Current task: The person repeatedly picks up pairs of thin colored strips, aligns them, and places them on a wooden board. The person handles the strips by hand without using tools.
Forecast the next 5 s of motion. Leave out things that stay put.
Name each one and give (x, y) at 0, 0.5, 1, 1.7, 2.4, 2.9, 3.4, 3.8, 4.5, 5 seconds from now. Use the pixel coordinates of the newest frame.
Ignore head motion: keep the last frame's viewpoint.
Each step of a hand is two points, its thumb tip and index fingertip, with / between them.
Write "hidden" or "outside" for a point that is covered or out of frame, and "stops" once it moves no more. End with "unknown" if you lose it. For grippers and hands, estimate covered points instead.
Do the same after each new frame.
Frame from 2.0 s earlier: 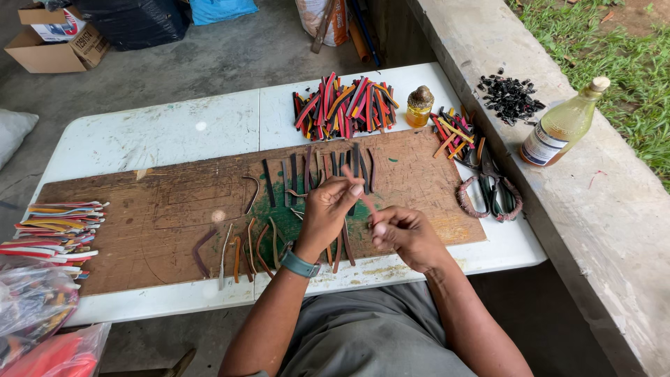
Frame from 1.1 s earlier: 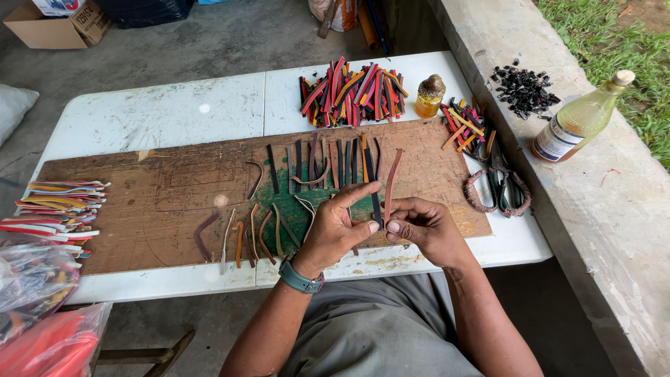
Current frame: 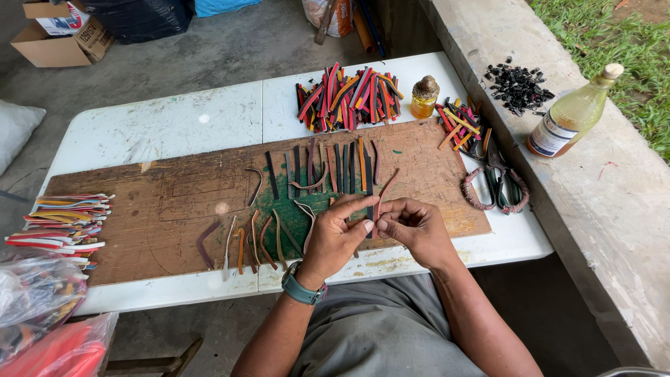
black strip: (370, 204) (367, 208) (371, 211) (371, 214) (372, 218) (373, 228) (370, 233) (369, 239) stops
reddish-brown strip: (379, 199) (379, 197) (381, 203) (382, 211) (380, 214) (378, 228) (375, 234) (374, 240) stops
left hand: (369, 223)/(377, 199) (367, 224)/(370, 192) (371, 229)/(374, 198) (371, 218)/(371, 203) (373, 222)/(375, 206) (371, 220)/(362, 192) (369, 222)/(362, 201) (367, 225)/(367, 212) stops

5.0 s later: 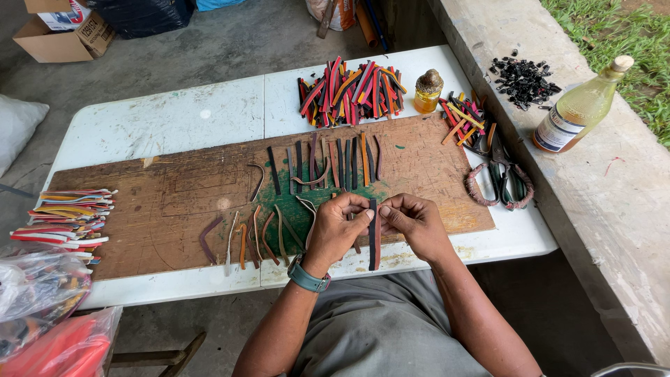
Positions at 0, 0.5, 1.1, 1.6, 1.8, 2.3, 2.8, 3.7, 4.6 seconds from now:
black strip: (373, 235) (375, 234) (385, 234) (389, 224) (388, 201) hidden hidden hidden hidden
reddish-brown strip: (378, 235) (381, 235) (391, 234) (396, 226) (392, 199) hidden hidden hidden hidden
left hand: (371, 213)/(370, 207) (375, 214)/(371, 207) (383, 221)/(381, 210) (389, 223)/(384, 211) (390, 204)/(383, 193) (329, 197)/(331, 189) (318, 205)/(317, 199) (310, 209)/(307, 203) (395, 241)/(401, 243)
right hand: (386, 209)/(381, 211) (384, 212)/(382, 215) (400, 221)/(394, 220) (399, 210)/(399, 209) (389, 215)/(388, 209) (381, 88)/(387, 79) (398, 146)/(398, 141) (393, 157)/(395, 163) (399, 153)/(395, 155)

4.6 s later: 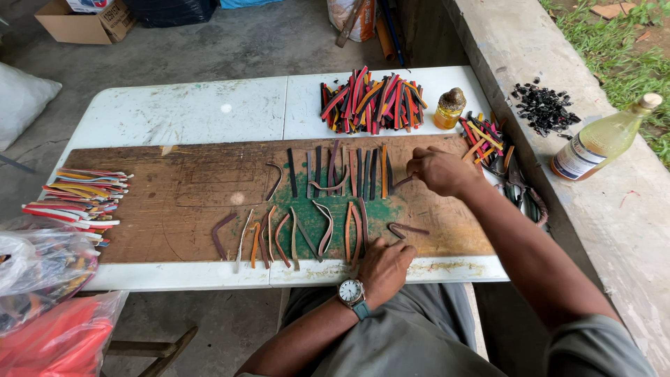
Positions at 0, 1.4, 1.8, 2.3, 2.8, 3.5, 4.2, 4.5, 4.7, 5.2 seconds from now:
purple strip: (403, 181) (374, 247) (380, 252) (397, 268) (346, 244) (340, 240) (351, 238) (373, 232) (384, 228) (391, 225)
orange strip: (384, 172) (384, 172) (384, 172) (384, 172) (384, 172) (381, 169) (445, 170) (423, 208) (396, 216) (393, 223)
left hand: (400, 258)/(407, 260) (394, 277)/(390, 259) (394, 284)/(385, 260) (393, 291)/(386, 271) (367, 261)/(360, 241) (366, 260)/(358, 234) (368, 253)/(368, 242) (377, 248)/(380, 228) (380, 246)/(387, 211) (382, 247)/(391, 205)
right hand: (411, 172)/(406, 173) (401, 234)/(397, 222) (405, 237)/(401, 224) (416, 247)/(417, 235) (391, 153)/(393, 133) (385, 148)/(381, 139) (452, 177)/(445, 174) (422, 225)/(417, 221) (402, 246)/(397, 226) (396, 254)/(391, 224)

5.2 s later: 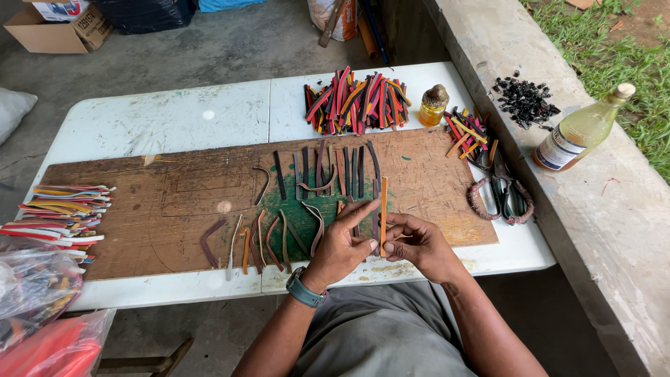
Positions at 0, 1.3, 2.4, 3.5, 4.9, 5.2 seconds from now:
purple strip: (376, 217) (366, 212) (374, 234) (374, 244) (385, 258) (384, 253)
orange strip: (383, 216) (380, 215) (377, 229) (380, 245) (390, 257) (390, 253)
left hand: (373, 241)/(380, 199) (372, 243)/(367, 198) (372, 239)/(374, 208) (370, 232)/(356, 214) (387, 234)/(387, 220) (384, 227)/(387, 219)
right hand: (388, 247)/(382, 218) (381, 253)/(380, 220) (384, 247)/(379, 231) (384, 242)/(381, 239) (393, 238)/(394, 232) (397, 231)/(393, 227)

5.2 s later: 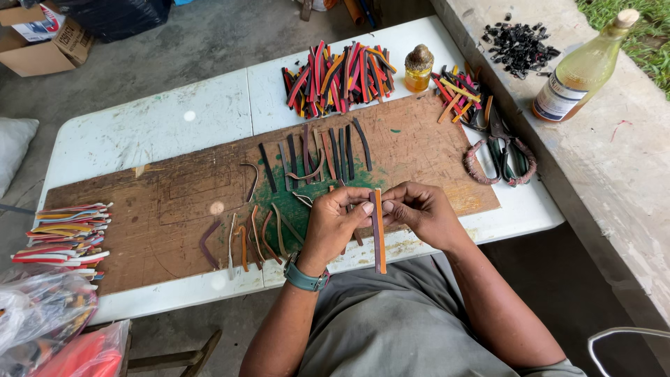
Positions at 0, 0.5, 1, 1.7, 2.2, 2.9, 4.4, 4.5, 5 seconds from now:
purple strip: (376, 232) (377, 241) (369, 241) (376, 247) (371, 244) (377, 226) (311, 79) (303, 66) (303, 66)
orange strip: (381, 231) (382, 240) (374, 240) (380, 247) (376, 243) (382, 224) (315, 79) (308, 65) (308, 65)
left hand: (371, 206)/(374, 198) (374, 211)/(373, 194) (372, 207)/(374, 204) (374, 215)/(373, 210) (372, 214)/(372, 212) (371, 204)/(369, 195) (307, 79)/(297, 77) (308, 91)/(302, 87) (296, 212)/(296, 206)
right hand: (388, 208)/(383, 204) (381, 217)/(384, 209) (386, 210)/(383, 208) (383, 215)/(386, 214) (384, 219)/(389, 219) (385, 217)/(382, 214) (437, 199)/(438, 195) (435, 182)/(435, 177) (369, 162)/(378, 159)

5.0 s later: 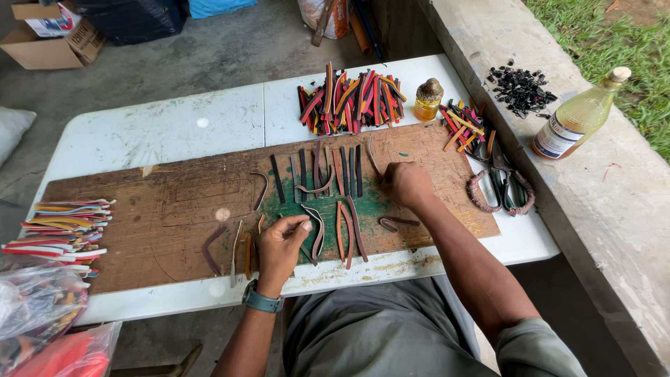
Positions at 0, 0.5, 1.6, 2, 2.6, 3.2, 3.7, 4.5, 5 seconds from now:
black strip: (374, 162) (368, 183) (337, 240) (338, 241) (344, 246) (269, 239) (275, 221) (321, 217) (351, 215)
tan-orange strip: (339, 231) (339, 231) (339, 231) (339, 231) (339, 231) (339, 231) (338, 228) (327, 198) (384, 208)
left hand: (309, 224)/(308, 218) (369, 221)/(366, 205) (347, 251)/(336, 240) (345, 250)/(345, 237) (350, 253)/(352, 243) (269, 231)/(271, 223) (283, 229)/(284, 219) (340, 211)/(332, 200) (355, 219)/(357, 204)
right hand: (381, 182)/(389, 180) (392, 213)/(396, 210) (404, 224)/(406, 210) (403, 225)/(404, 210) (403, 223)/(397, 212) (407, 206)/(404, 202) (337, 216)/(335, 218) (353, 203)/(350, 195) (391, 232)/(385, 212)

